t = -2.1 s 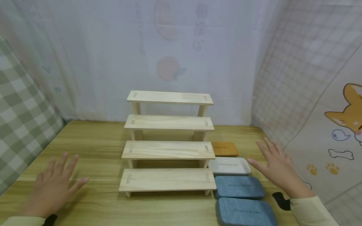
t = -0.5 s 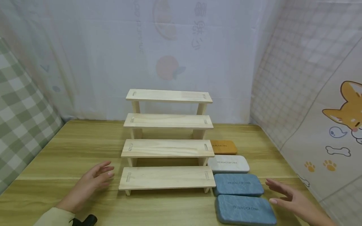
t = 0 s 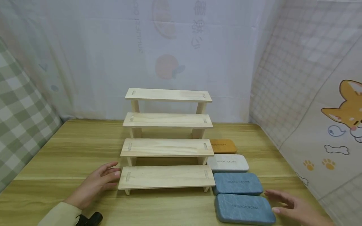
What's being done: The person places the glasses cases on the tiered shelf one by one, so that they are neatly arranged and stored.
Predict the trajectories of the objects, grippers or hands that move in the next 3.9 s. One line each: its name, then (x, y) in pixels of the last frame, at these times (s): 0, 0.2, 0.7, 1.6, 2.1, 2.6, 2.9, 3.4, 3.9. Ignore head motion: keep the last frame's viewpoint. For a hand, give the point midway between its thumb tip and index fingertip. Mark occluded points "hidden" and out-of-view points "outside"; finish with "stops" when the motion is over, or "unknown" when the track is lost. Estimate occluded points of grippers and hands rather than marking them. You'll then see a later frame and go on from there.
blue glasses case: (245, 208) (245, 208) (245, 208) (246, 208) (247, 209) (246, 194) (246, 185) (232, 158) (216, 128)
left hand: (120, 169) (123, 170) (125, 172) (127, 174) stops
right hand: (275, 201) (274, 204) (269, 207) stops

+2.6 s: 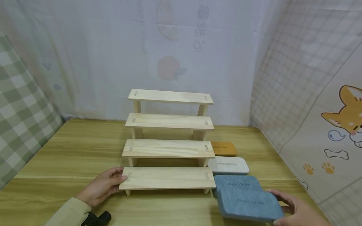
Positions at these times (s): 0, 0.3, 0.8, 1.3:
blue glasses case: (246, 197) (246, 187) (233, 160) (217, 130)

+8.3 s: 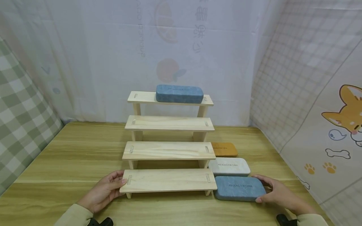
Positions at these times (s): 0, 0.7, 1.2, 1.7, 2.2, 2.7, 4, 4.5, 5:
blue glasses case: (240, 188) (249, 185) (248, 168) (241, 148) (226, 132) (208, 124) (183, 118) stops
right hand: (259, 188) (271, 185) (268, 169) (262, 149) (246, 134) (226, 124) (202, 116) stops

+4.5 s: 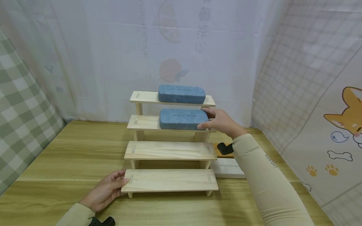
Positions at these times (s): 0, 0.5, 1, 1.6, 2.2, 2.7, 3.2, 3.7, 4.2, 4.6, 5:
white glasses case: (229, 168) (229, 168) (229, 168) (229, 168) (229, 168) (229, 168) (229, 168) (233, 169) (232, 168) (233, 168) (238, 168)
right hand: (203, 116) (203, 117) (214, 119) (236, 128) (246, 147) (248, 160) (247, 165) (245, 167) (245, 168) (248, 169) (254, 169)

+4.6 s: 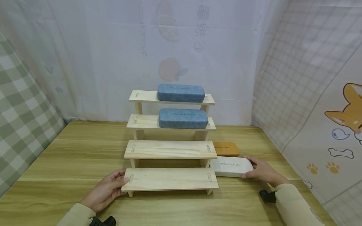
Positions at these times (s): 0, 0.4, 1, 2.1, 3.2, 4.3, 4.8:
white glasses case: (231, 166) (237, 166) (245, 159) (223, 146) (190, 143) (181, 146) (181, 146)
right hand: (248, 167) (254, 167) (264, 164) (242, 150) (209, 143) (200, 144) (199, 144)

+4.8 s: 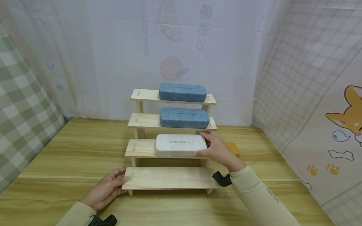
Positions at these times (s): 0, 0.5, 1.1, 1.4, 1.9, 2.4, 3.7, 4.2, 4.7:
right hand: (200, 144) (200, 144) (209, 142) (221, 141) (232, 141) (238, 142) (235, 149) (234, 150) (234, 152)

